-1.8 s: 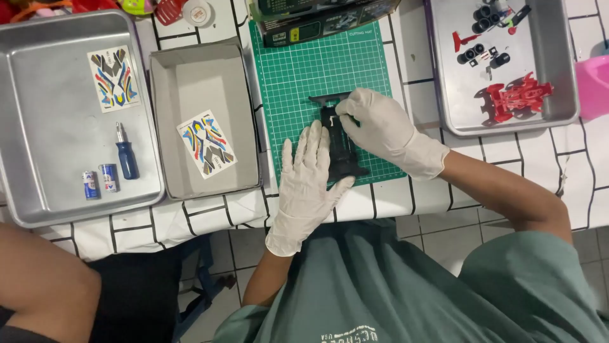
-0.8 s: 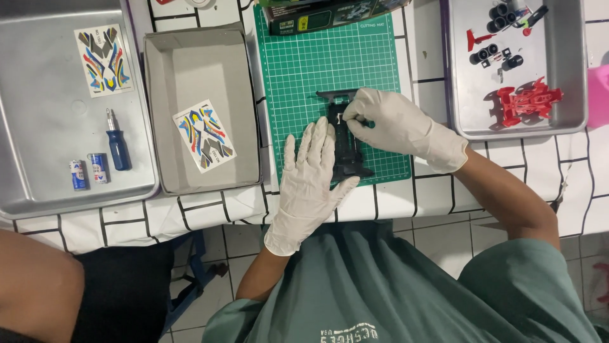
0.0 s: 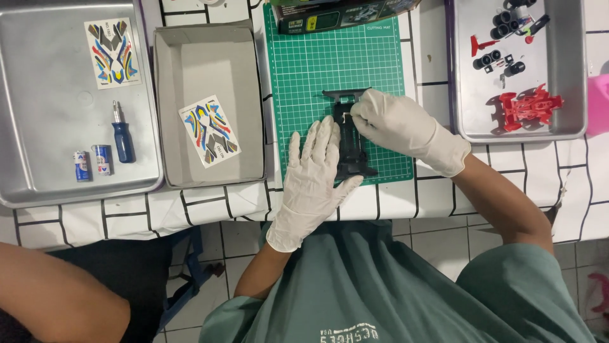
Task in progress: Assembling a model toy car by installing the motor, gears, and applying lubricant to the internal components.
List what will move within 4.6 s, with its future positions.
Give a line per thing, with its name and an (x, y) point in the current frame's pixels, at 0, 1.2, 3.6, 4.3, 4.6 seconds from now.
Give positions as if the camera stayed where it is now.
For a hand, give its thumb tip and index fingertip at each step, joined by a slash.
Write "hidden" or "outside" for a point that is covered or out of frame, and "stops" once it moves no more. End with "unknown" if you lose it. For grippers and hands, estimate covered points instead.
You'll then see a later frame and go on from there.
silver motor with blue cap: hidden hidden hidden (507, 11) (482, 54)
left hand: (365, 180)/(338, 131) (365, 180)/(339, 130) (367, 178)/(341, 122) (368, 178)/(342, 124) (372, 172)/(360, 137)
right hand: (357, 116)/(372, 122) (356, 129)/(346, 116) (532, 11)/outside (491, 30)/(492, 12) (453, 72)/(464, 50)

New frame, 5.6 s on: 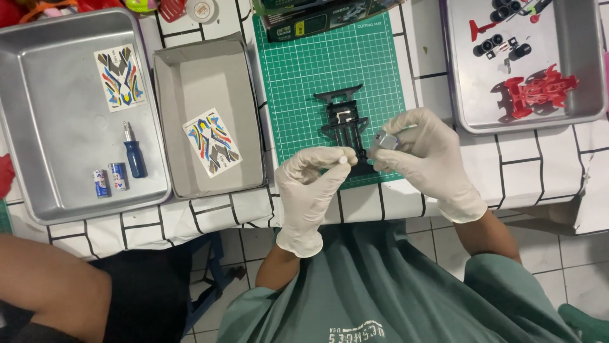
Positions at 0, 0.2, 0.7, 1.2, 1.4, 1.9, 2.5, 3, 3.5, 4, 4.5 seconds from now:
silver motor with blue cap: (386, 141) (394, 165) (374, 168) (374, 174) (370, 177) (357, 179) (356, 194) (350, 203) (345, 197) (346, 184) (318, 183)
small white pinion gear: (343, 160) (343, 167) (360, 182) hidden hidden hidden hidden hidden hidden hidden hidden
left hand: (357, 163)/(345, 151) (358, 172)/(347, 158) (371, 187)/(356, 177) (377, 193)/(364, 193) (374, 199)/(360, 195) (366, 199)/(349, 189) (351, 203)/(349, 177) (353, 199)/(361, 176) (349, 195)/(359, 174) (330, 179)/(318, 160) (314, 131)/(311, 133)
right hand: (372, 158)/(381, 124) (379, 172)/(390, 149) (368, 168)/(380, 151) (365, 172)/(376, 154) (363, 174)/(370, 157) (350, 182)/(355, 160) (350, 193)/(351, 177) (349, 200)/(346, 187) (343, 191)/(339, 179) (344, 185)/(340, 164) (307, 188)/(324, 195)

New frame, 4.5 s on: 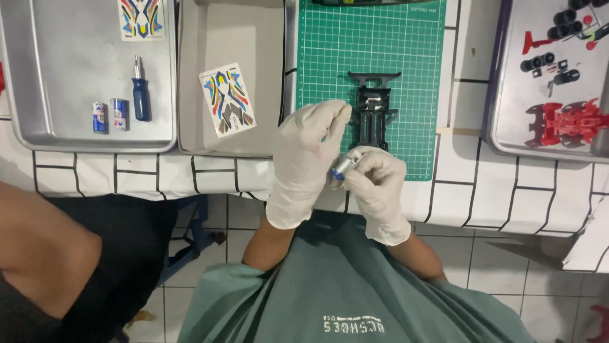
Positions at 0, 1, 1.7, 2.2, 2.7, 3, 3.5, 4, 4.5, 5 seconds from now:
silver motor with blue cap: (344, 169) (353, 197) (344, 181) (355, 173) (370, 176) (384, 174) (390, 102) (384, 100) stops
small white pinion gear: hidden hidden hidden (347, 169) (354, 166) (374, 165) (378, 100) (374, 99) stops
left hand: (349, 113)/(346, 114) (349, 208)/(339, 183) (348, 194)/(344, 173) (373, 184)/(359, 159) (367, 183)/(364, 164) (366, 180)/(360, 141) (382, 168)/(361, 106) (382, 168)/(362, 107) (389, 175)/(365, 107) (396, 185)/(372, 109)
right hand: (331, 171)/(345, 182) (416, 147)/(394, 148) (429, 157)/(408, 159) (356, 186)/(370, 169) (398, 174)/(374, 166) (391, 166)/(393, 157) (383, 105)/(383, 94) (379, 111)/(379, 101) (446, 102)/(447, 83) (589, 68)/(585, 62)

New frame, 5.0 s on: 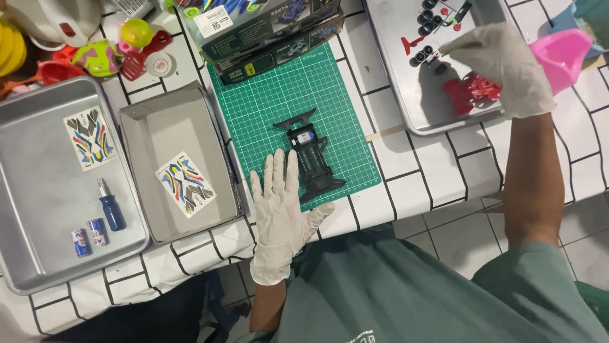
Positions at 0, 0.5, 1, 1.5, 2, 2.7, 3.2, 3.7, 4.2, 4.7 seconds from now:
small metal contact piece: hidden hidden (434, 66) (319, 171) (314, 178) (315, 174) (317, 173) (316, 177) hidden hidden
left hand: (334, 206)/(292, 152) (334, 202)/(293, 152) (331, 202)/(291, 153) (321, 182)/(315, 170) (309, 181)/(311, 182) (312, 180)/(313, 181) (317, 181)/(317, 181) (312, 184)/(314, 181) (300, 189)/(296, 180) (90, 238)/(79, 229)
right hand: (452, 53)/(447, 49) (483, 27)/(481, 29) (442, 68)/(435, 64) (323, 170)/(322, 165) (334, 166)/(328, 160) (344, 176)/(328, 172) (338, 172)/(325, 173) (344, 169)/(326, 171) (351, 154)/(331, 153) (344, 159)/(327, 159)

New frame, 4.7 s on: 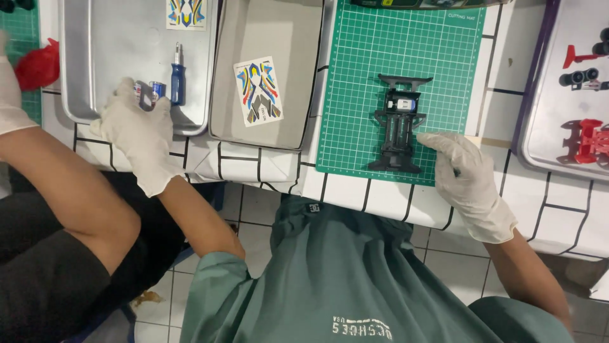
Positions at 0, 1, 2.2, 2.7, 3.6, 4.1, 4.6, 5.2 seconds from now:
black toy car chassis: (400, 124) (400, 124) (400, 124) (400, 124) (400, 124) (400, 124) (407, 128) (396, 139)
blue and white battery: (158, 92) (370, 170) (404, 132) (409, 123) (413, 120) stops
blue and white battery: (137, 91) hidden hidden hidden (417, 126) (399, 120) (435, 115) (435, 115)
left hand: (152, 99)/(146, 84) (365, 166)/(357, 165) (393, 170)/(390, 153) (409, 184)/(407, 131) (383, 174)/(389, 131) (388, 179)/(384, 157) (398, 139)/(403, 119) (395, 129)/(381, 125)
right hand: (440, 146)/(423, 137) (413, 168)/(414, 151) (403, 126)/(405, 114) (430, 121)/(424, 110) (410, 153)/(414, 136) (395, 146)/(393, 140) (419, 166)/(439, 121) (418, 157)/(428, 142)

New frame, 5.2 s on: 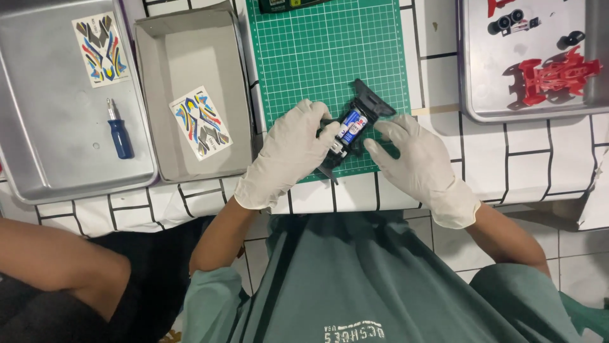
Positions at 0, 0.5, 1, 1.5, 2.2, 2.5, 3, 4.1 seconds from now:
black toy car chassis: (349, 131) (340, 116) (344, 119) (342, 122) (338, 122) stops
left hand: (337, 125)/(325, 124) (331, 128)/(327, 131) (349, 120)/(336, 121) (349, 118)/(339, 119) (324, 107)/(329, 123) (322, 107)/(328, 124) (321, 106)/(330, 119) (324, 107)/(322, 127)
right hand: (370, 145)/(376, 128) (335, 122)/(339, 99) (347, 123)/(348, 116) (343, 126)/(348, 121) (343, 127)/(342, 97) (343, 126)/(339, 95) (346, 129)/(342, 105) (341, 131)/(336, 106)

